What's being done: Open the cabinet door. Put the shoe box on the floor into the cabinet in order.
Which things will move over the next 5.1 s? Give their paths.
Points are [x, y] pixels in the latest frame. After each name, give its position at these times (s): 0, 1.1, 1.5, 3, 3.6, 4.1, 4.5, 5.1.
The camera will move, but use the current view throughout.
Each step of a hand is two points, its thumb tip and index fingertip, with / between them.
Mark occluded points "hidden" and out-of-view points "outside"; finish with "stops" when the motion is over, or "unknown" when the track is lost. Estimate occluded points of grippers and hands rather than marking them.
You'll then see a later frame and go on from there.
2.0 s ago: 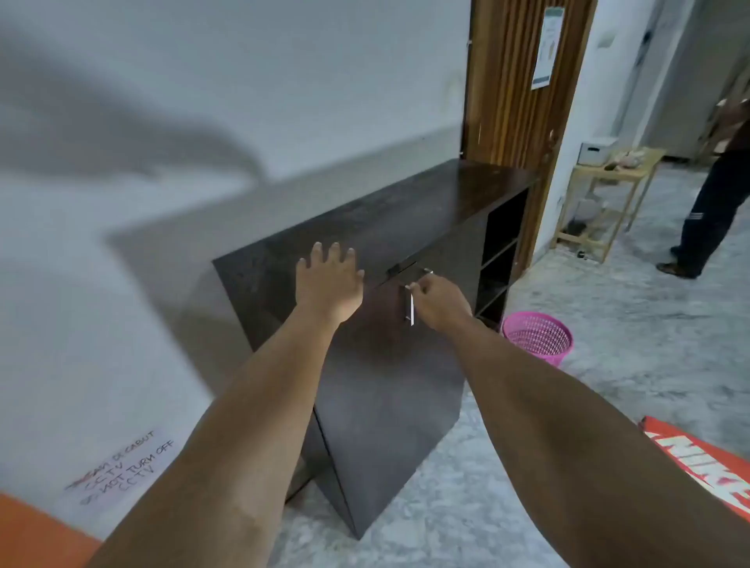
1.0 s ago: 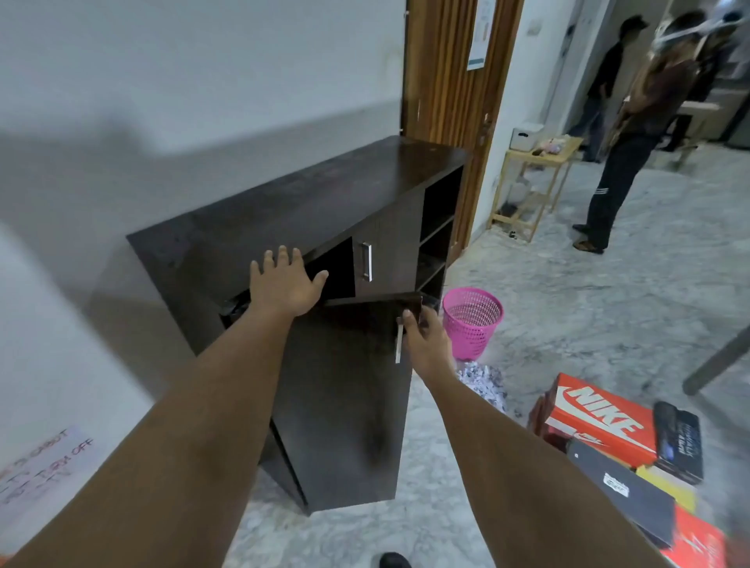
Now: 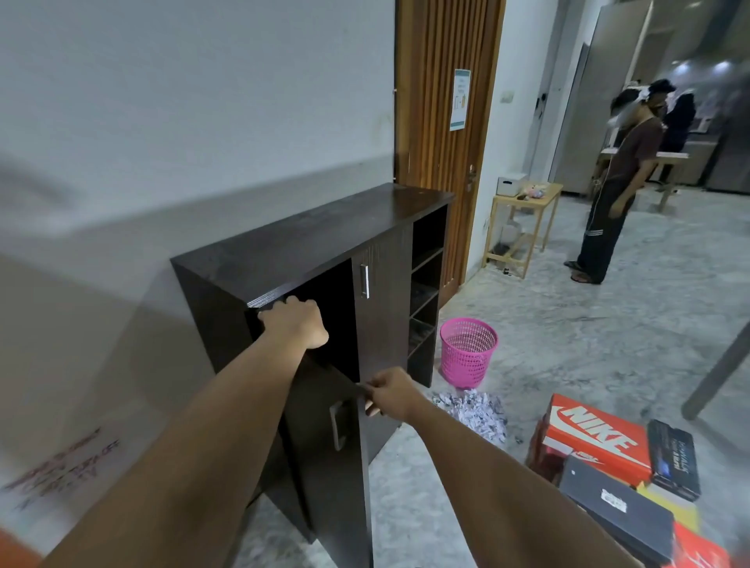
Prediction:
dark brown cabinet door: [332, 463] [347, 406] stops
dark brown cabinet door: [384, 322] [401, 282] [428, 292] [433, 396] stops
dark grey Onitsuka Tiger shoe box: [615, 506] [615, 506] [615, 506] [615, 506] [615, 506] [613, 494] [603, 498] [452, 461]
left hand: [316, 337]/[306, 313] [349, 249]/[340, 241] [348, 249]/[339, 242] [453, 289]/[443, 287] [590, 394]/[576, 399] [579, 471]/[568, 469] [556, 483]/[552, 478] [414, 484]/[409, 480]
right hand: [361, 386]/[365, 404] [373, 286]/[385, 286] [438, 286]/[445, 282] [505, 307]/[531, 306] [638, 436]/[655, 447] [656, 510]/[679, 533] [641, 533]/[662, 541] [485, 485]/[492, 472]

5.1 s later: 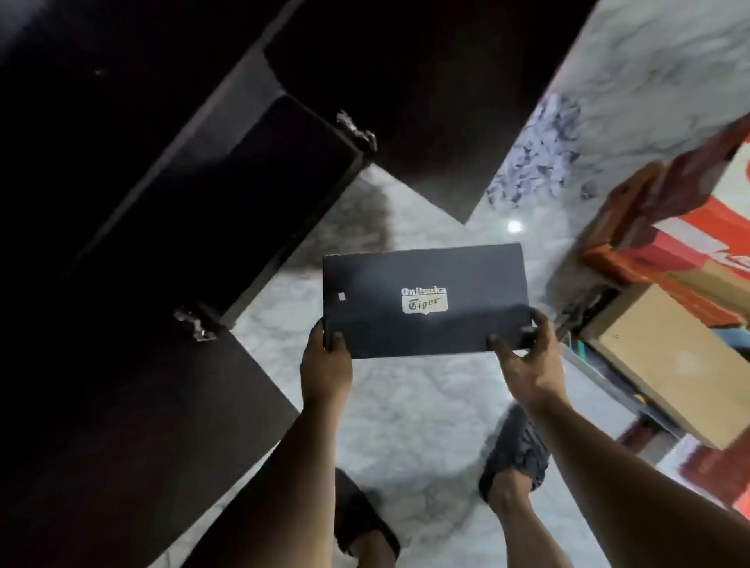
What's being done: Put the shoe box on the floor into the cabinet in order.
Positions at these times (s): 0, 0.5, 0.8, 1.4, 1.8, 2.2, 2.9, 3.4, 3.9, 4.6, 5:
dark grey Onitsuka Tiger shoe box: [425, 301] [238, 251] [208, 243] [217, 260] stops
tan shoe box with diamond logo: [680, 363] [680, 363] [680, 363] [680, 363] [680, 363] [671, 372] [644, 337] [386, 267] [180, 220] [160, 211] [184, 224]
left hand: [332, 334]/[328, 317] [224, 294]/[226, 292] [188, 271]/[198, 276] [314, 258]/[315, 258] [523, 271]/[517, 263] [646, 324]/[640, 312] [585, 291]/[572, 284] [330, 272]/[322, 270] [157, 255]/[131, 258] [128, 233]/[103, 243] [220, 249]/[209, 250]
right hand: [492, 340]/[518, 311] [291, 234]/[298, 204] [249, 214]/[253, 187] [338, 233]/[341, 233] [566, 264]/[567, 266] [744, 373]/[743, 377] [700, 359]/[737, 364] [432, 262]/[447, 250] [245, 192]/[241, 180] [179, 186]/[182, 162] [258, 204]/[272, 188]

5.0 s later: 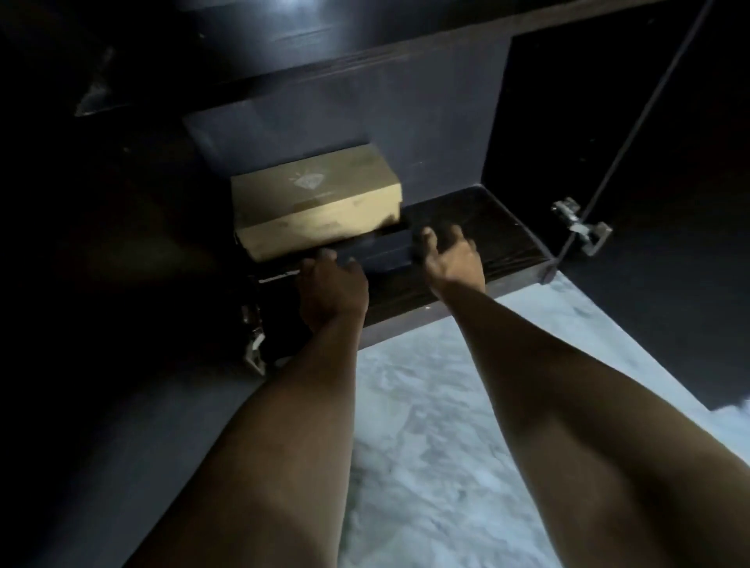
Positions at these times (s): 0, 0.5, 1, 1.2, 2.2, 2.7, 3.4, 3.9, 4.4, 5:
black patterned Foamies shoe box: hidden hidden outside outside [640, 494] [404, 161] [306, 152] [307, 165] stops
left hand: [349, 259]/[334, 258] outside outside outside [565, 440]/[520, 430] [304, 176]/[284, 196] [235, 156]/[227, 180] [400, 276]/[395, 297] outside unknown
right hand: [428, 231]/[444, 229] outside unknown

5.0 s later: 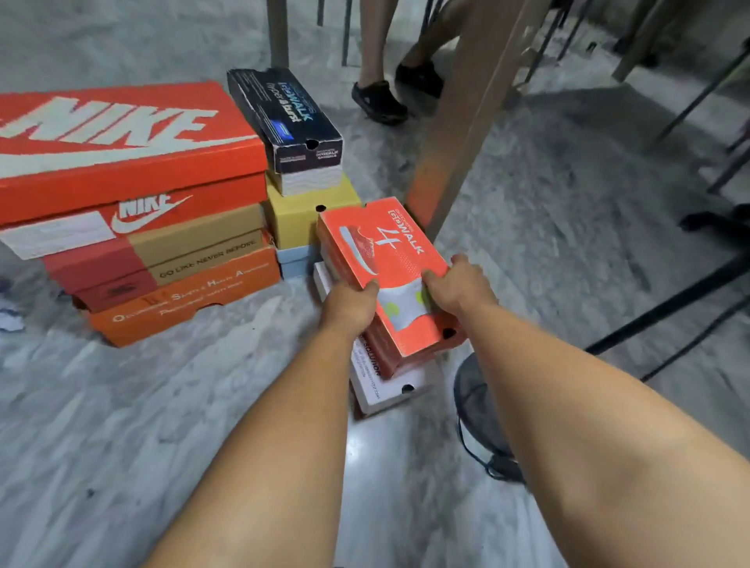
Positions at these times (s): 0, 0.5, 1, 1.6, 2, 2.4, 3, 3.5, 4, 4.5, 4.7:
red GoWalk 4 shoe box: [389, 275] [309, 286] outside hidden hidden hidden hidden hidden hidden hidden hidden
white Skechers Arch Fit shoe box: [377, 363] [377, 363] [377, 363] [377, 363] [377, 363] [377, 363] [377, 363] [377, 363] [375, 333] [317, 345] [190, 407]
left hand: [374, 279]/[365, 288] [291, 288]/[265, 301] outside outside unknown
right hand: [426, 267]/[449, 268] [344, 284]/[374, 285] outside/[11, 511] outside outside unknown

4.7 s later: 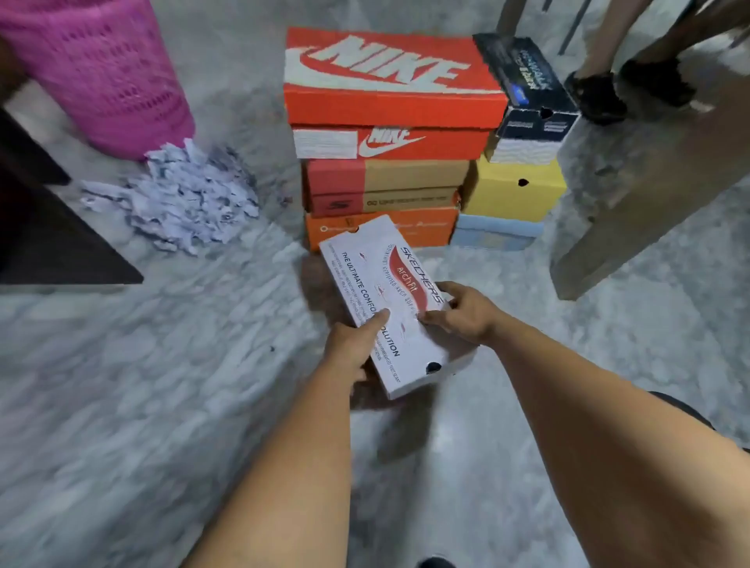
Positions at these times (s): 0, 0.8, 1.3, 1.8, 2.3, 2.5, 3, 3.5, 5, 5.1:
white Skechers Arch Fit shoe box: [393, 305] outside outside outside outside stops
left hand: [387, 314]/[375, 330] outside outside outside outside [102, 282]/[102, 305] [292, 61]/[278, 103] [313, 74]/[309, 98] unknown
right hand: [420, 320]/[428, 293] outside outside outside outside [73, 235]/[109, 257] [428, 14]/[437, 44] [469, 93]/[501, 97] unknown

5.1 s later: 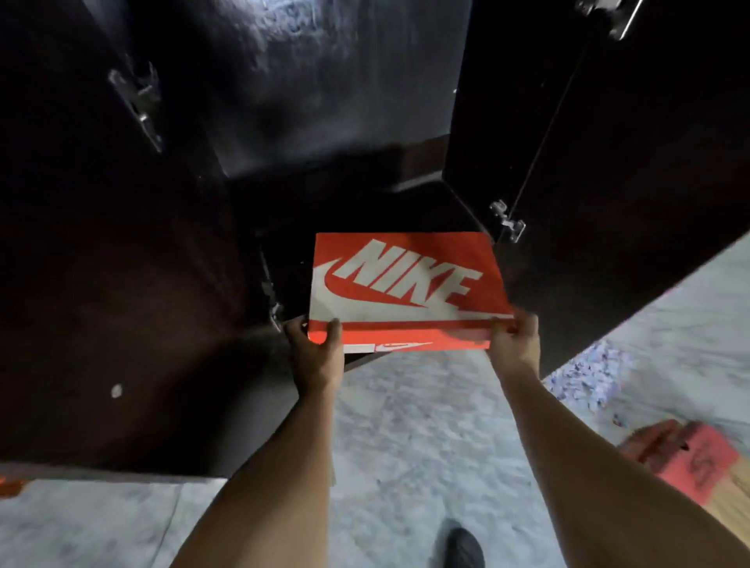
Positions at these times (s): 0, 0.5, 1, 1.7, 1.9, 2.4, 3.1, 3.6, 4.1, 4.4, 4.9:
orange-red Nike shoe box: [408, 287] [345, 250] [319, 227] hidden hidden hidden hidden [285, 241] stops
tan and red Skechers Performance shoe box: [709, 474] [709, 474] [709, 474] [709, 474] [709, 474] [701, 496] [668, 498] [517, 446] [403, 232] [334, 216] [318, 210]
left hand: [337, 323]/[313, 322] [308, 285]/[295, 300] [284, 260]/[298, 276] [582, 374]/[556, 372] outside/[693, 416] outside/[729, 466] [694, 470]/[679, 463] [498, 431]/[490, 419] [343, 244]/[328, 246] [286, 229]/[275, 234] [272, 221]/[257, 244]
right hand: [496, 326]/[502, 313] [403, 252]/[418, 238] [373, 225]/[394, 215] [632, 409]/[644, 419] outside outside outside [592, 485]/[617, 489] [462, 247]/[488, 240] [389, 204]/[408, 195] [372, 190]/[392, 184]

